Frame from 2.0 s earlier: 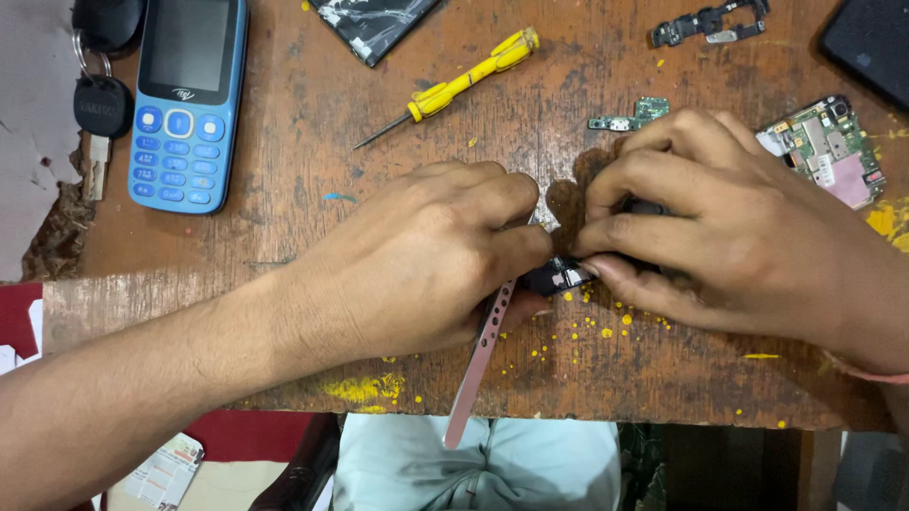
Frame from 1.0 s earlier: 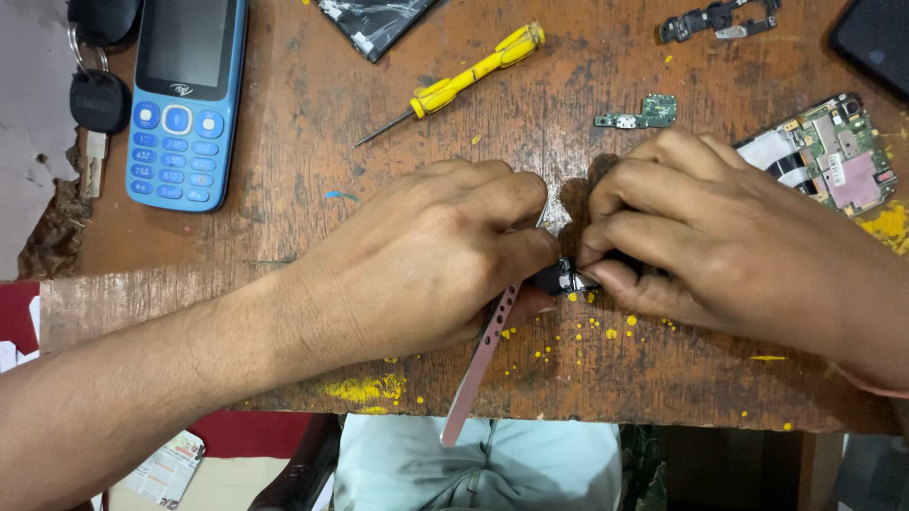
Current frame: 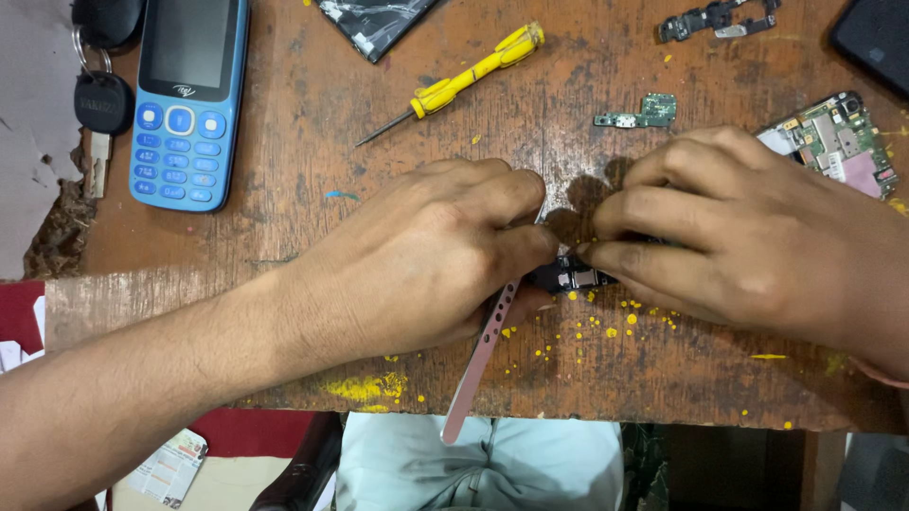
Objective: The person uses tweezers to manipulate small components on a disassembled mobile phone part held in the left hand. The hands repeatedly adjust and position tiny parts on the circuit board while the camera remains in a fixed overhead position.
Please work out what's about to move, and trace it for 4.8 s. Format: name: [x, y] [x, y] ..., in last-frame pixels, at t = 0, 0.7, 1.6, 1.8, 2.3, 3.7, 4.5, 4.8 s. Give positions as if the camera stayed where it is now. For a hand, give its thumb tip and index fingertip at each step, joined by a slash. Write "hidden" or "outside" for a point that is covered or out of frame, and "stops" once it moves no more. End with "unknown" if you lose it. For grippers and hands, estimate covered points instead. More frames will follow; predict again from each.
metal tweezers with perforated grip: [489, 334] [492, 334] [494, 336] [493, 336] [492, 337] [493, 337] [495, 339] [449, 319]
left hand: [536, 310]/[537, 258] [523, 309]/[543, 248] [528, 315]/[540, 258] [531, 320]/[539, 259] [531, 317]/[533, 258] [528, 311]/[521, 262] [534, 317]/[529, 257] [537, 294]/[566, 255]
right hand: [644, 292]/[598, 251] [630, 294]/[601, 260] [622, 232]/[611, 196] [617, 229]/[611, 185] [621, 228]/[629, 191] [603, 286]/[606, 257] [615, 316]/[594, 235] [635, 298]/[602, 248]

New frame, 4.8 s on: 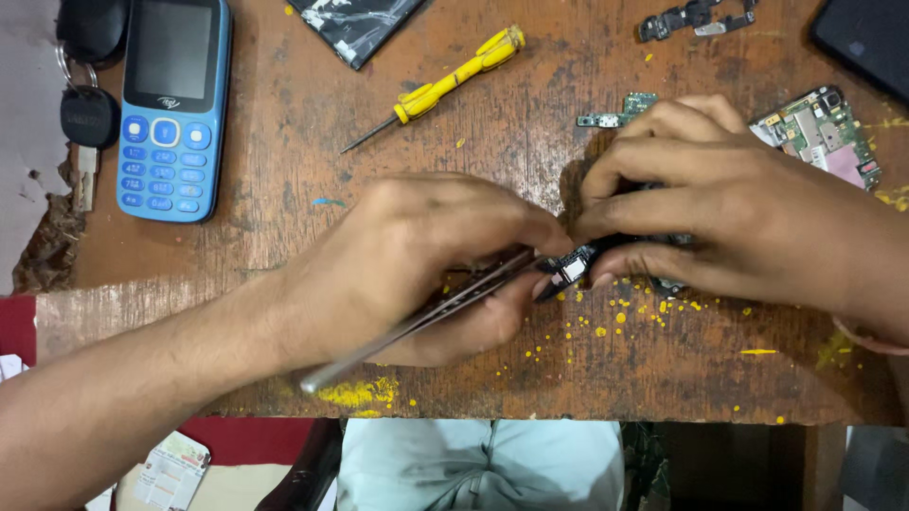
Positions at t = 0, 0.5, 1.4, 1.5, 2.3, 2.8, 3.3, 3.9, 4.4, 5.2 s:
metal tweezers with perforated grip: [433, 315] [442, 314] [445, 324] [444, 324] [442, 317] [438, 311] [434, 296] [432, 301] [433, 300] [434, 293]
left hand: [520, 288]/[547, 248] [514, 306]/[504, 277] [517, 311]/[514, 288] [513, 315]/[507, 290] [515, 318]/[506, 281] [515, 316]/[507, 284] [509, 302]/[501, 284] stops
right hand: [623, 291]/[589, 242] [605, 259]/[576, 195] [601, 308]/[559, 225] [606, 306]/[561, 224] [603, 304]/[561, 223] [600, 307]/[558, 222] stops

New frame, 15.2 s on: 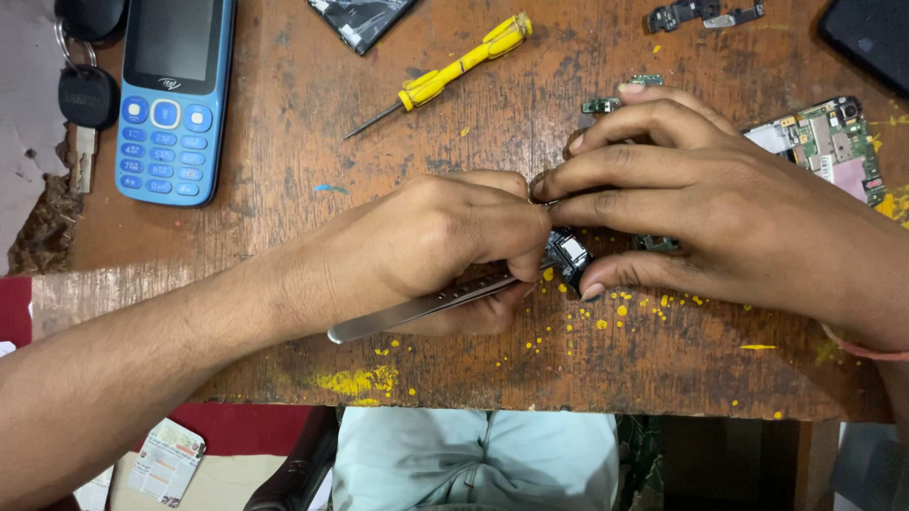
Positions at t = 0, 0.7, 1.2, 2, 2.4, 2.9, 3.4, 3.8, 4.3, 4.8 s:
metal tweezers with perforated grip: [439, 301] [445, 298] [445, 295] [439, 294] [434, 288] [412, 269] [422, 255] [441, 273] [442, 253] [437, 239]
left hand: [515, 305]/[508, 283] [513, 302]/[507, 276] [513, 301]/[510, 277] [511, 304]/[503, 282] [505, 312]/[500, 283] [506, 294]/[491, 259] [498, 235]/[486, 214] [495, 257]/[493, 217] [512, 231]/[501, 201] [539, 216]/[522, 198]
right hand: [601, 307]/[556, 219] [603, 306]/[559, 216] [602, 307]/[557, 218] [598, 306]/[559, 221] [598, 308]/[559, 220] [599, 311]/[556, 222] [633, 297]/[595, 198] [623, 312]/[587, 202] [625, 318]/[584, 193] [624, 319]/[577, 193]

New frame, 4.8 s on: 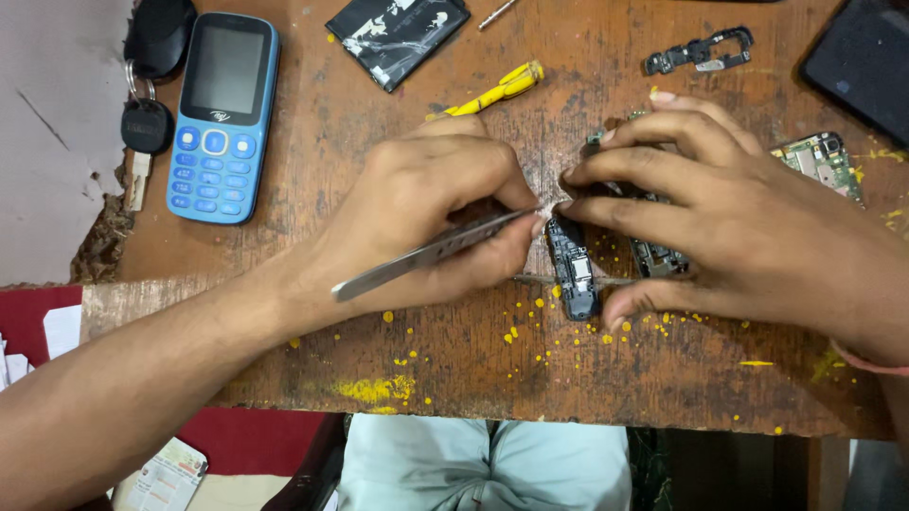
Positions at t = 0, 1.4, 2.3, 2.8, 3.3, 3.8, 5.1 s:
metal tweezers with perforated grip: [440, 250] [456, 305] [455, 301] stops
left hand: [534, 230]/[518, 213] [529, 310]/[518, 289] [526, 306]/[511, 282] [521, 309]/[511, 280] [523, 312]/[508, 276] [520, 310]/[506, 279] [525, 305]/[511, 277]

